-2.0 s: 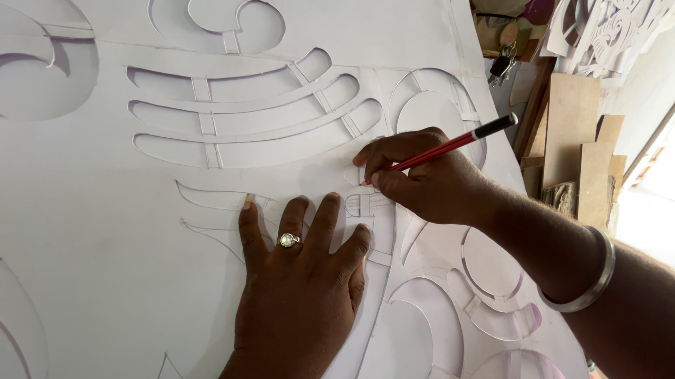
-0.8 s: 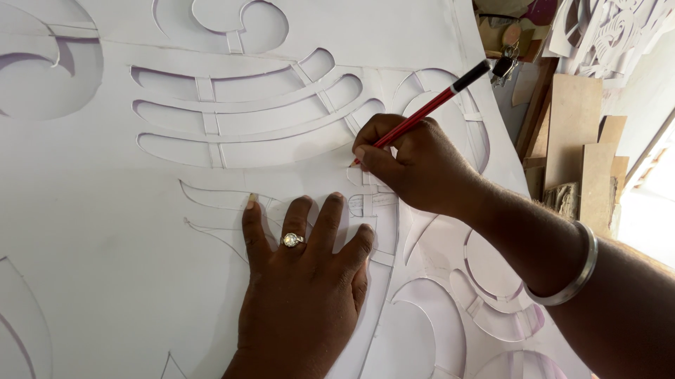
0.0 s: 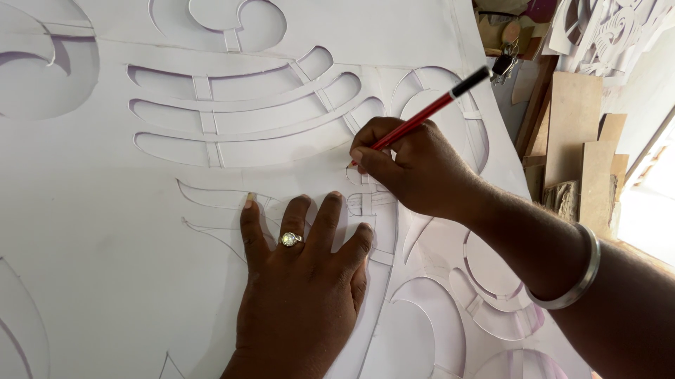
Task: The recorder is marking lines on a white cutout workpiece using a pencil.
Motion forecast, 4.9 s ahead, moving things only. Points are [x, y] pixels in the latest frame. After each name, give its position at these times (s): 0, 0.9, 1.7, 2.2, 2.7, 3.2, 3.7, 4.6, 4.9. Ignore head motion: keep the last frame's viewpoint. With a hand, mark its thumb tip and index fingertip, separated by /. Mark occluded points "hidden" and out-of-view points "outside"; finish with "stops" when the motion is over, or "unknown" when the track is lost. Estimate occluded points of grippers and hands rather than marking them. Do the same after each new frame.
red pencil with black end: [419, 118] [432, 129] [450, 146] [446, 145] [453, 141] [459, 134] [462, 134] [448, 124] [459, 115]
right hand: [356, 156]/[359, 160] [370, 170]/[369, 171] [382, 171]/[379, 171] [387, 172]/[382, 172] [386, 168]/[380, 171] [385, 162]/[383, 167] [389, 150]/[384, 155] [379, 149]/[381, 154] [391, 141]/[389, 148]

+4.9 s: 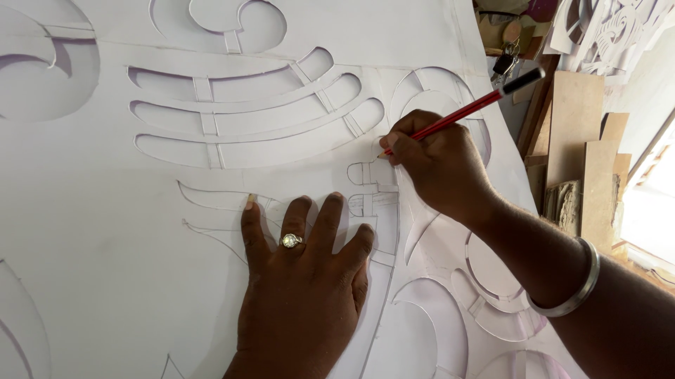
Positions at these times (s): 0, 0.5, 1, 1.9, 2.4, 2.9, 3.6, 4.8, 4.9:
red pencil with black end: [460, 114] [455, 114] [445, 104] [459, 85] [459, 85] [463, 102] [472, 151] [473, 160] [471, 161]
right hand: [392, 140]/[390, 147] [388, 144]/[389, 155] [386, 136]/[386, 147] [401, 117]/[399, 126] [400, 118]/[398, 127] [402, 134]/[404, 141] [409, 174]/[408, 175] [405, 180]/[404, 180] [404, 180]/[403, 178]

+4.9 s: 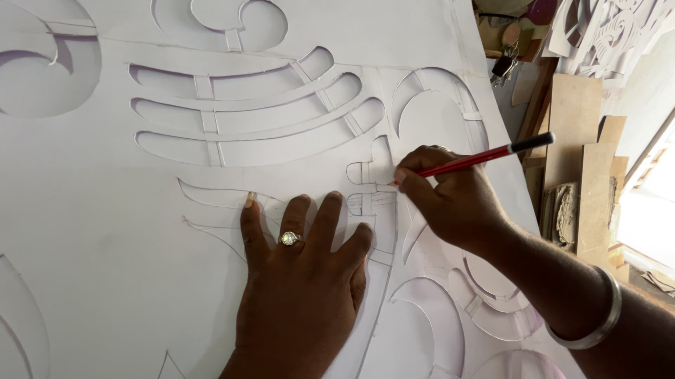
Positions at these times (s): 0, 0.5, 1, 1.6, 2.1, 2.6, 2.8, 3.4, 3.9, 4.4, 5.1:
red pencil with black end: [471, 160] [468, 154] [483, 205] [447, 297] [424, 302] [423, 303] [422, 302] [427, 301] [469, 295] [517, 279] [487, 235]
left hand: [361, 261]/[361, 230] [360, 263]/[360, 232] [363, 264]/[362, 227] [362, 264]/[363, 228] [364, 258]/[364, 222] [371, 264]/[367, 213] [387, 233]/[393, 193] [410, 226]/[416, 193] [408, 238]/[413, 192] [410, 231]/[411, 195] [406, 229]/[410, 197]
right hand: [405, 179]/[403, 177] [391, 174]/[391, 180] [439, 188]/[430, 178] [410, 267]/[420, 231] [395, 275]/[401, 248] [398, 272]/[406, 254] [399, 274]/[405, 253] [408, 274]/[409, 260] [436, 264]/[423, 239] [428, 272]/[429, 268] [419, 258]/[418, 253]

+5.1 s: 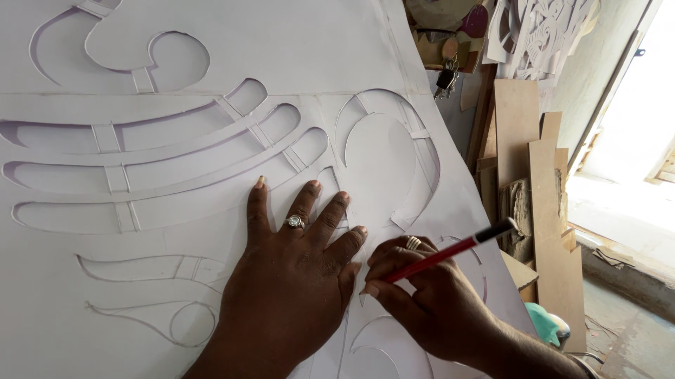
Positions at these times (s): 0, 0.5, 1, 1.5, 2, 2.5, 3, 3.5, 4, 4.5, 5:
red pencil with black end: [438, 258] [450, 209] [451, 178] [456, 171] [460, 179] [458, 186] [481, 217] [481, 213] [490, 228] [464, 279] [463, 274]
right hand: [374, 290]/[373, 284] [386, 243]/[383, 242] [396, 214]/[397, 213] [400, 202]/[399, 203] [401, 205]/[400, 208] [398, 213]/[396, 215] [412, 221]/[411, 221] [414, 223]/[410, 222] [421, 232]/[416, 232] [386, 288]/[384, 281] [385, 291]/[381, 287]

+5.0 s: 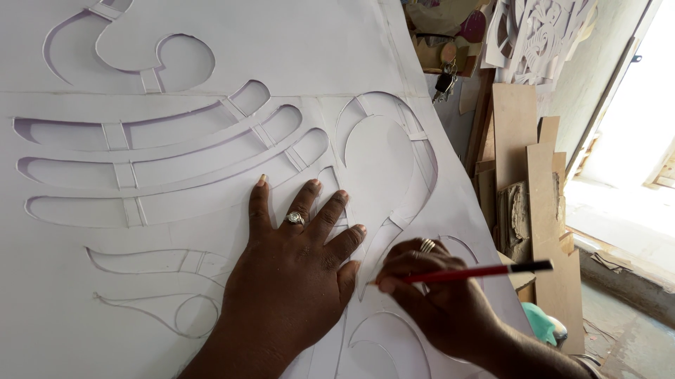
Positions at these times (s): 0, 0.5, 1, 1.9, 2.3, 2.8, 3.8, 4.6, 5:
red pencil with black end: [460, 275] [459, 268] [480, 262] [485, 193] [477, 160] [472, 142] [476, 99] [490, 91] [494, 97]
right hand: [383, 291]/[379, 287] [385, 281]/[384, 281] [391, 284]/[389, 280] [422, 197]/[412, 199] [419, 179]/[417, 186] [424, 169]/[419, 174] [429, 122]/[425, 127] [446, 111]/[442, 118] [449, 117]/[445, 130]

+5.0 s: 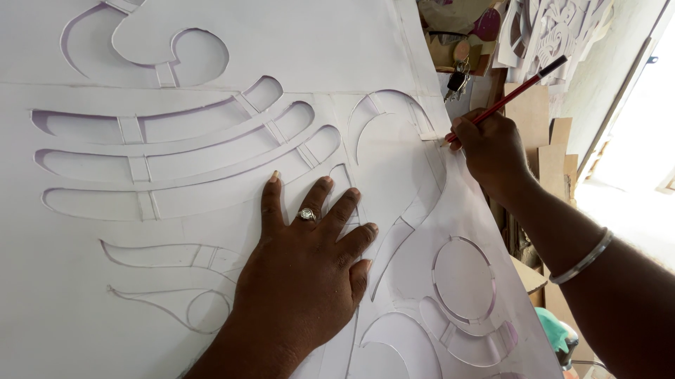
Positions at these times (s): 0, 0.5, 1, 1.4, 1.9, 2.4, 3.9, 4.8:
red pencil with black end: [502, 101] [511, 118] [514, 133] [520, 145] [522, 146] [527, 157] [522, 184] [507, 227]
right hand: [457, 122]/[453, 135] [465, 137]/[457, 146] [468, 150]/[460, 159] [469, 156]/[461, 166] [470, 157]/[461, 165] [473, 161]/[462, 164] [463, 185]/[454, 191] [437, 223]/[431, 218]

